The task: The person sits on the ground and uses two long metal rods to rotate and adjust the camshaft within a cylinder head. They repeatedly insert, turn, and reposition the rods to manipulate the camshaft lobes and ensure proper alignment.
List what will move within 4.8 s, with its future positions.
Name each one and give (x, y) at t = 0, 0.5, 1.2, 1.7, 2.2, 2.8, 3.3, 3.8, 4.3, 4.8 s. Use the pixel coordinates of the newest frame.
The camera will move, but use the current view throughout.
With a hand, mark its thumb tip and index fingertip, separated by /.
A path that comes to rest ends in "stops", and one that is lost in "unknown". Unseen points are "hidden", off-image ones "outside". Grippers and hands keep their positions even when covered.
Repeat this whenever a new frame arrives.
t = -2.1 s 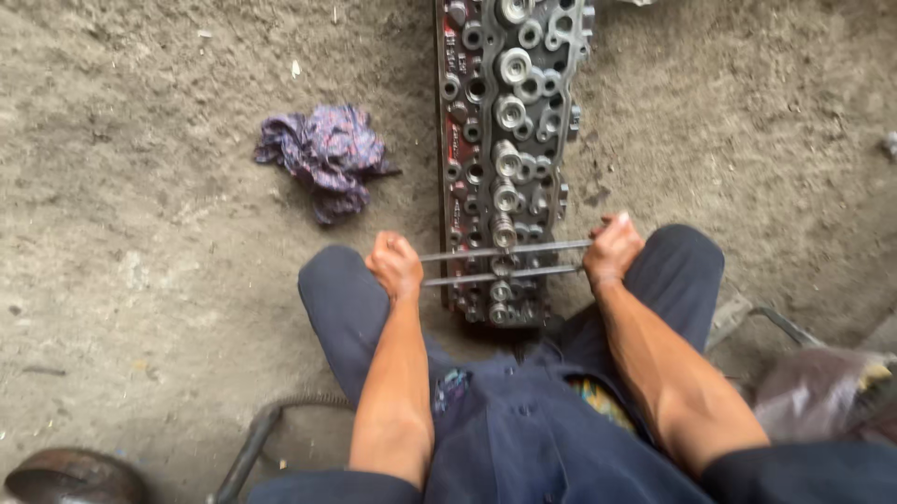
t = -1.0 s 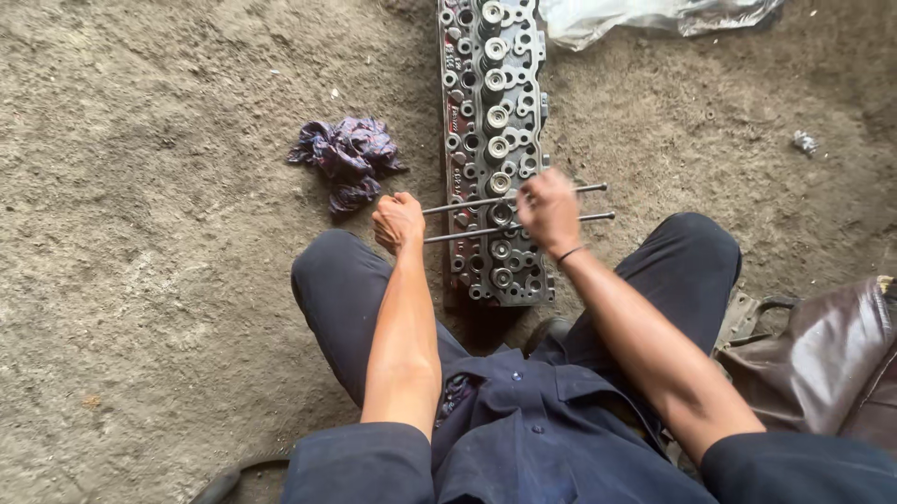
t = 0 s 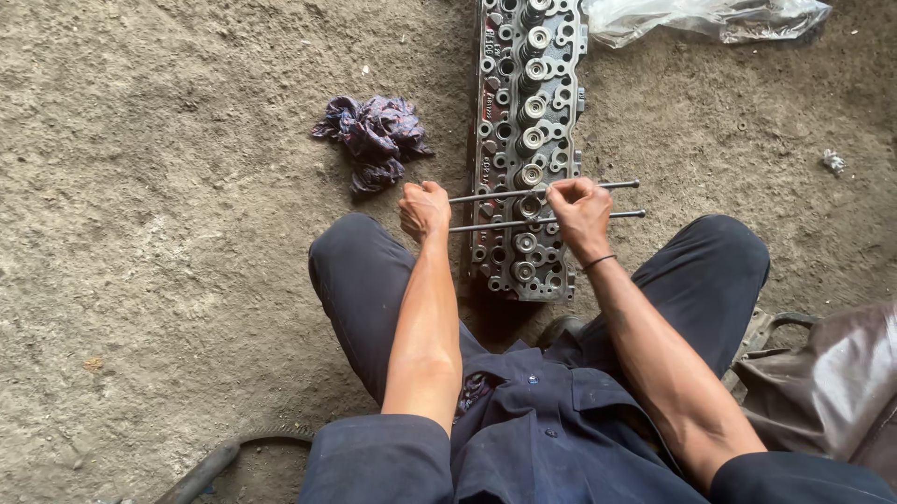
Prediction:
pair of long metal rods: (521, 209) (522, 205) (522, 205) (521, 205) (519, 202) (519, 202) (517, 204) (520, 204) (520, 206) (541, 214)
right hand: (550, 190)/(553, 191) (538, 201)/(538, 194) (539, 202)/(538, 194) (538, 201)/(534, 197) (531, 203)/(532, 202) (534, 194)/(533, 197) (532, 194)/(535, 197) (534, 196)/(527, 204) (549, 197)/(539, 194) (560, 219)/(542, 215)

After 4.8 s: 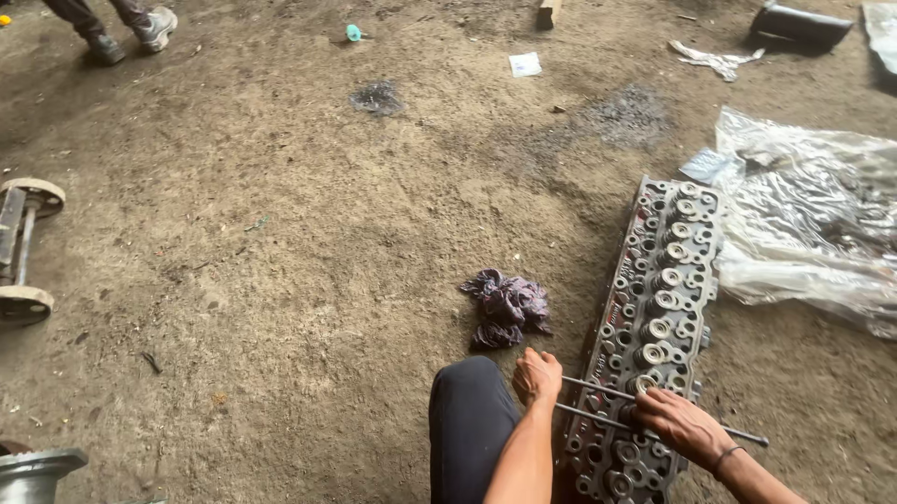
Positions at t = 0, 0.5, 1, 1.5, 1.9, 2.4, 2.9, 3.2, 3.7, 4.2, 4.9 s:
pair of long metal rods: (634, 412) (617, 406) (613, 401) (609, 399) (609, 400) (613, 406) (617, 417) (646, 424) (646, 428) (631, 433) (624, 422)
left hand: (544, 351)/(538, 361) (531, 354)/(527, 363) (532, 344)/(528, 353) (530, 347)/(523, 356) (529, 345)/(524, 355) (528, 350)/(524, 362) (534, 357)/(529, 368) (558, 356)/(549, 361) (563, 358)/(554, 363) (548, 374)/(544, 382) (545, 363)/(541, 372)
right hand: (655, 424)/(635, 413) (637, 414)/(628, 409) (630, 406)/(622, 404) (633, 395)/(645, 399) (621, 398)/(640, 400) (617, 403)/(642, 404) (623, 414)/(641, 415) (648, 418)/(674, 407) (652, 425)/(673, 405) (640, 433)/(659, 422) (637, 423)/(646, 414)

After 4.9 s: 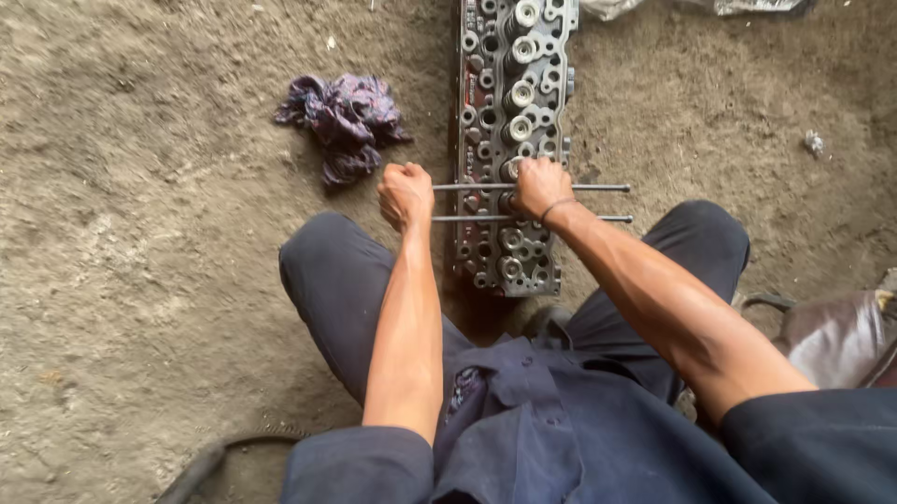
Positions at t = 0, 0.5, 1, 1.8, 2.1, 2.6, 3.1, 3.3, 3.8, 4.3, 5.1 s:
pair of long metal rods: (507, 202) (510, 206) (514, 207) (520, 210) (509, 214) (504, 212) (499, 218) (499, 217) (498, 218) (496, 223) (508, 211)
left hand: (414, 170)/(414, 180) (414, 171)/(412, 182) (421, 168)/(414, 184) (413, 168)/(411, 183) (408, 173)/(407, 182) (407, 184)/(410, 189) (405, 189)/(410, 196) (405, 192)/(410, 200) (403, 196)/(407, 205) (402, 195)/(406, 203) (402, 169)/(403, 188)
right hand: (521, 197)/(528, 185) (564, 182)/(570, 187) (610, 176)/(613, 193) (627, 175)/(616, 197) (608, 181)/(595, 205) (596, 187)/(581, 204) (587, 191)/(575, 209) (588, 188)/(577, 205) (587, 188)/(576, 207) (585, 195)/(573, 213) (618, 176)/(605, 199)

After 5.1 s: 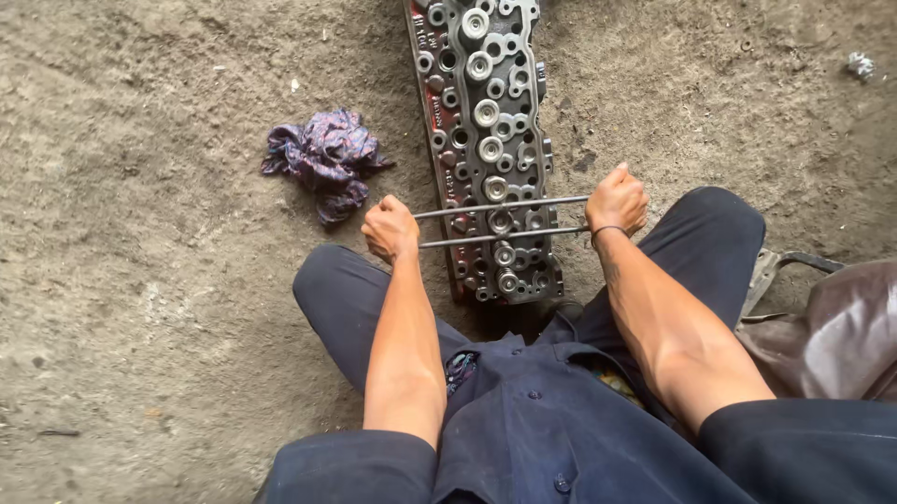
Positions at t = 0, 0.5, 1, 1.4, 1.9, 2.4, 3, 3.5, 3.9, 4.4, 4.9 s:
pair of long metal rods: (500, 221) (486, 222) (478, 220) (476, 228) (476, 228) (477, 229) (479, 229) (485, 219) (488, 220) (489, 205) (487, 199)
left hand: (384, 199)/(391, 211) (359, 198)/(370, 212) (354, 200)/(364, 213) (358, 205)/(369, 218) (361, 201)/(376, 214) (364, 205)/(376, 219) (376, 201)/(388, 217) (379, 193)/(390, 209) (382, 194)/(391, 208) (381, 180)/(389, 194) (371, 182)/(383, 194)
right hand: (622, 163)/(611, 184) (596, 161)/(629, 148) (525, 214)/(527, 205) (489, 229)/(501, 234) (483, 225)/(504, 229) (484, 227)/(497, 235) (483, 223)/(490, 235) (486, 214)/(493, 226) (490, 216)/(497, 229) (499, 196)/(504, 205) (600, 152)/(591, 166)

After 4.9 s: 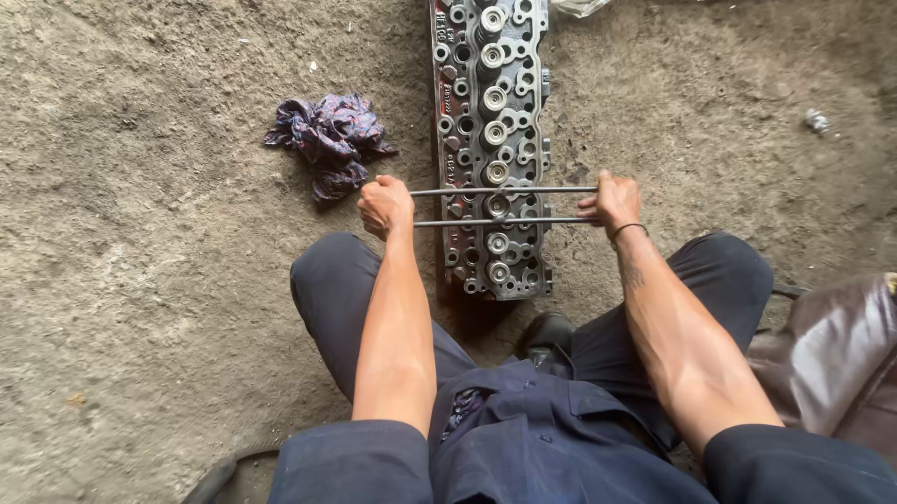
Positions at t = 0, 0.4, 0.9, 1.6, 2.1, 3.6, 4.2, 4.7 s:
pair of long metal rods: (495, 206) (500, 218) (500, 224) (503, 233) (510, 219) (525, 204) (516, 205) (505, 205)
left hand: (380, 173)/(389, 189) (390, 178)/(394, 198) (393, 199)/(399, 215) (393, 200)/(399, 217) (402, 175)/(406, 191) (510, 206)/(482, 192) (506, 207)/(477, 191) (403, 181)/(406, 199)
right hand: (607, 172)/(595, 187) (607, 178)/(595, 207) (605, 192)/(587, 208) (608, 195)/(587, 212) (623, 181)/(611, 202) (622, 164)/(611, 182) stops

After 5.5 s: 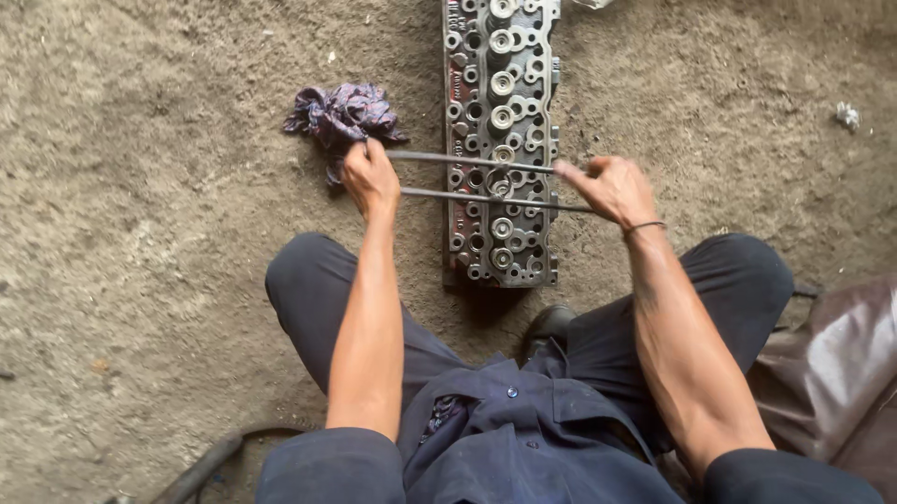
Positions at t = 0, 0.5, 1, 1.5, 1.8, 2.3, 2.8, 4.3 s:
pair of long metal rods: (481, 181) (567, 120) (576, 95) (567, 107) (544, 108) (559, 103) (581, 111) (502, 182)
left hand: (369, 138)/(377, 158) (434, 22)/(447, 43) (307, 43)/(335, 55) (285, 52)/(315, 56) (297, 52)/(327, 63) (296, 50)/(316, 63) (300, 49)/(324, 63) (409, 145)/(405, 174)
right hand: (556, 171)/(586, 186) (528, 163)/(513, 155) (539, 99)/(531, 77) (526, 109)/(512, 99) (502, 113)/(491, 102) (507, 110)/(499, 98) (531, 111)/(519, 106) (536, 155)/(565, 187)

